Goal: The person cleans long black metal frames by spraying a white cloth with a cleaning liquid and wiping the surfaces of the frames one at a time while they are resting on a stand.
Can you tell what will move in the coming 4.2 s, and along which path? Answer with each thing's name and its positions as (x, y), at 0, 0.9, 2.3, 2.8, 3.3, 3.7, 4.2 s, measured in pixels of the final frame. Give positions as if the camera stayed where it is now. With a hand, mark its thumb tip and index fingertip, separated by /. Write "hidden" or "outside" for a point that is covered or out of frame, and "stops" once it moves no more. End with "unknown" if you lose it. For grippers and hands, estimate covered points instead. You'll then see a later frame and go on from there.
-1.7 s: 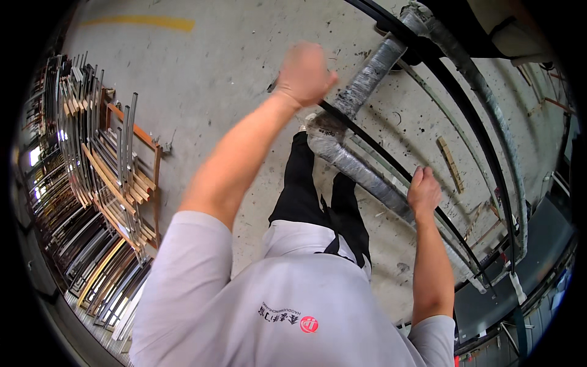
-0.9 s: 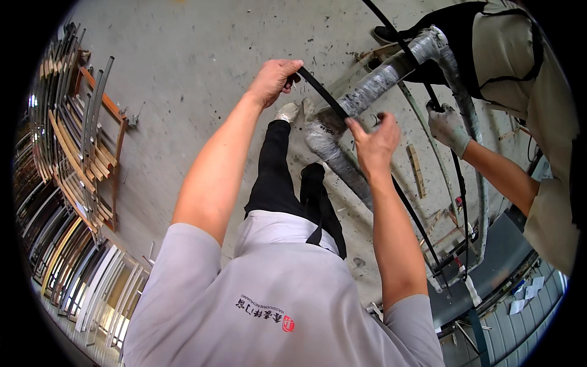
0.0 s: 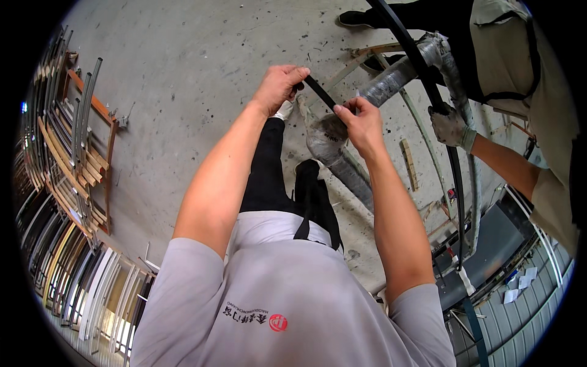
narrow long black metal frame: (323, 95) (414, 221) (411, 209) (411, 213) (403, 208) (406, 218) (416, 231)
small white stick-shaped tool: (358, 96) (341, 69) (388, 151) (386, 161) (393, 152) (414, 193) (428, 226)
left hand: (309, 69)/(306, 81) (308, 66)/(304, 79) (294, 57)/(289, 70) (283, 53)/(280, 67) (291, 57)/(287, 70) (281, 52)/(282, 65) (270, 42)/(272, 54)
right hand: (333, 104)/(340, 107) (318, 87)/(332, 92) (368, 152)/(374, 159) (392, 164)/(389, 169) (388, 153)/(382, 163) (398, 186)/(401, 182) (425, 223)/(419, 224)

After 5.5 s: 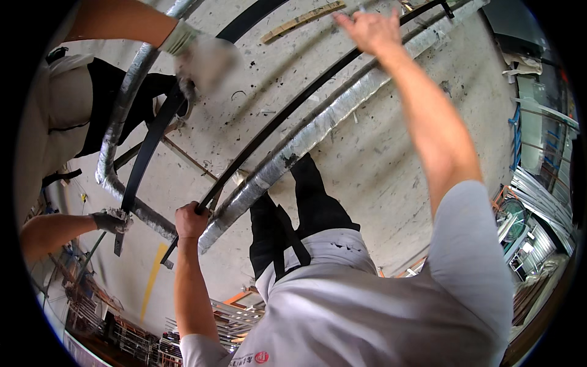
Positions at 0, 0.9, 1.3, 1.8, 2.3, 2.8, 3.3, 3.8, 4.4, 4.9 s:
narrow long black metal frame: (335, 68) (376, 38) (384, 27) (365, 49) (397, 32) (403, 23) (403, 23) (407, 22) (406, 22) (413, 12)
small white stick-shaped tool: (361, 9) outside (310, 41) outside outside (328, 25) (344, 7) outside (340, 8) (417, 33)
left hand: (203, 208)/(199, 212) (199, 212)/(195, 216) (201, 209)/(197, 211) (198, 216)/(194, 219) (254, 164)/(244, 151) (303, 104)/(292, 107) (305, 104)/(294, 108) (305, 104)/(295, 109) (309, 103)/(298, 108) (305, 100)/(295, 104)
right hand: (331, 22)/(355, 26) outside (295, 53)/(325, 57) outside/(393, 3) outside (331, 39)/(342, 36) (344, 14)/(364, 23) (350, 10)/(365, 15) (335, 21)/(358, 25) (360, 12)/(374, 24)

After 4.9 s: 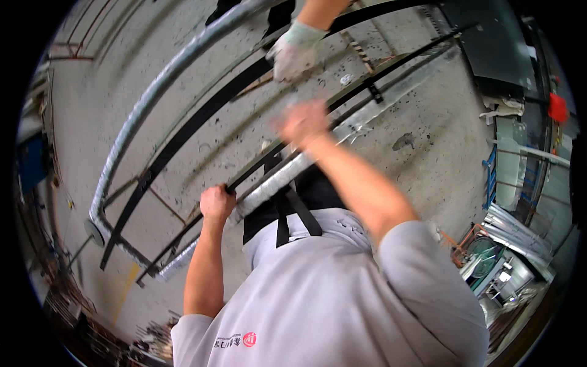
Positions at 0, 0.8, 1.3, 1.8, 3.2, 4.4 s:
narrow long black metal frame: (341, 99) (319, 66) (360, 48) (311, 72) stops
small white stick-shaped tool: (338, 125) (419, 142) (434, 138) (463, 132) hidden (502, 79)
left hand: (231, 190)/(225, 191) (271, 139)/(258, 135) (367, 69)/(358, 54) (457, 72)/(458, 69) (446, 130)/(443, 133) (502, 99)/(494, 91)
right hand: (272, 120)/(295, 120) (414, 146)/(421, 138) (434, 141)/(433, 141) (464, 134)/(461, 133) (479, 109)/(477, 109) (503, 85)/(500, 90)

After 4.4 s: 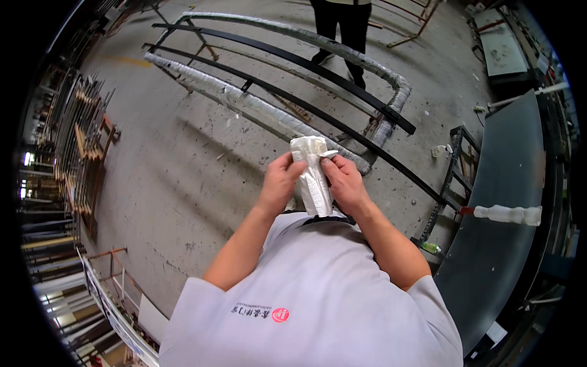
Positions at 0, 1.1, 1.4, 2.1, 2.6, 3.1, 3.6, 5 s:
bundle of white cloths: (312, 174) (317, 166) (308, 162) (329, 159) (315, 153) (313, 154) (317, 159) (267, 175)
single white cloth: hidden hidden hidden hidden (349, 140) (344, 143) (343, 152) (345, 162)
left hand: (299, 163)/(305, 157) (310, 163)/(320, 146) (299, 152)/(311, 140) (343, 162)/(343, 150) (319, 155)/(324, 141) (320, 152)/(320, 140) (322, 161)/(325, 146) (270, 171)/(282, 147)
right hand: (322, 159)/(312, 160) (328, 170)/(339, 153) (323, 167)/(338, 151) (356, 154)/(351, 153) (372, 146)/(365, 138) (334, 162)/(337, 150) (335, 177)/(333, 161) (405, 149)/(396, 143)

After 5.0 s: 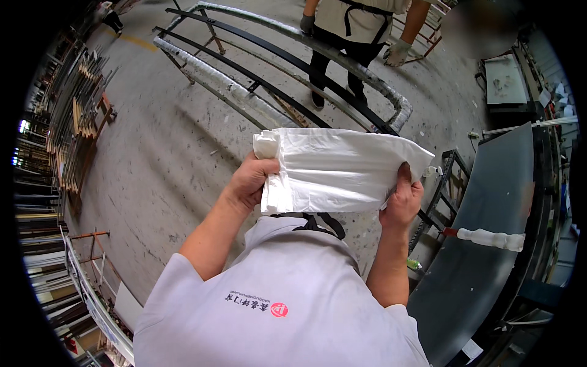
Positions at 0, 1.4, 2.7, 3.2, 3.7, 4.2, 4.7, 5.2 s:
bundle of white cloths: (273, 172) (271, 165) (236, 232) (256, 245) hidden hidden hidden hidden
single white cloth: (349, 170) (326, 163) (313, 200) (309, 203) (299, 209) stops
left hand: (278, 169)/(291, 149) (280, 152)/(285, 128) (256, 248)/(259, 243) (271, 232)/(271, 230) (288, 234)/(286, 234) stops
right hand: (404, 164)/(396, 158) (314, 192)/(357, 135) (301, 216)/(298, 211) (296, 218)/(294, 213) (292, 226)/(290, 221) stops

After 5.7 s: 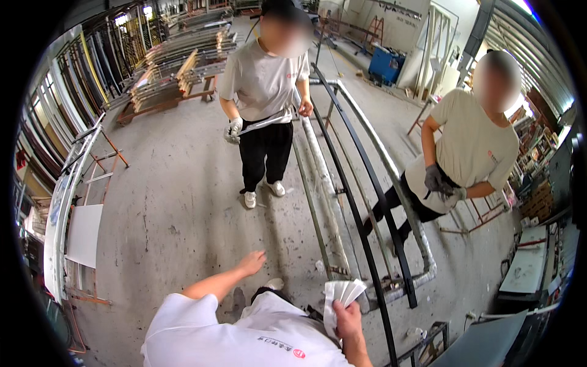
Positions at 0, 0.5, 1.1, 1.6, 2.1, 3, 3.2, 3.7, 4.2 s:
single white cloth: (339, 297) (352, 298) (351, 299) (347, 293) (365, 292) (386, 274) (379, 279) (369, 288) (352, 312)
left hand: (264, 269)/(262, 265) (346, 281)/(348, 287) (351, 281)/(357, 283) (348, 256)/(350, 265) (350, 273)/(358, 270) (353, 270)/(364, 260) (352, 264)/(360, 257) (354, 264)/(358, 256) (356, 300)/(375, 276)
right hand: (330, 302)/(329, 297) (355, 292)/(360, 284) (373, 293)/(379, 285) (372, 300)/(386, 283) (378, 301)/(394, 287) (376, 308)/(397, 291) (376, 308)/(396, 292) (389, 308)/(393, 303) (380, 305)/(382, 296)

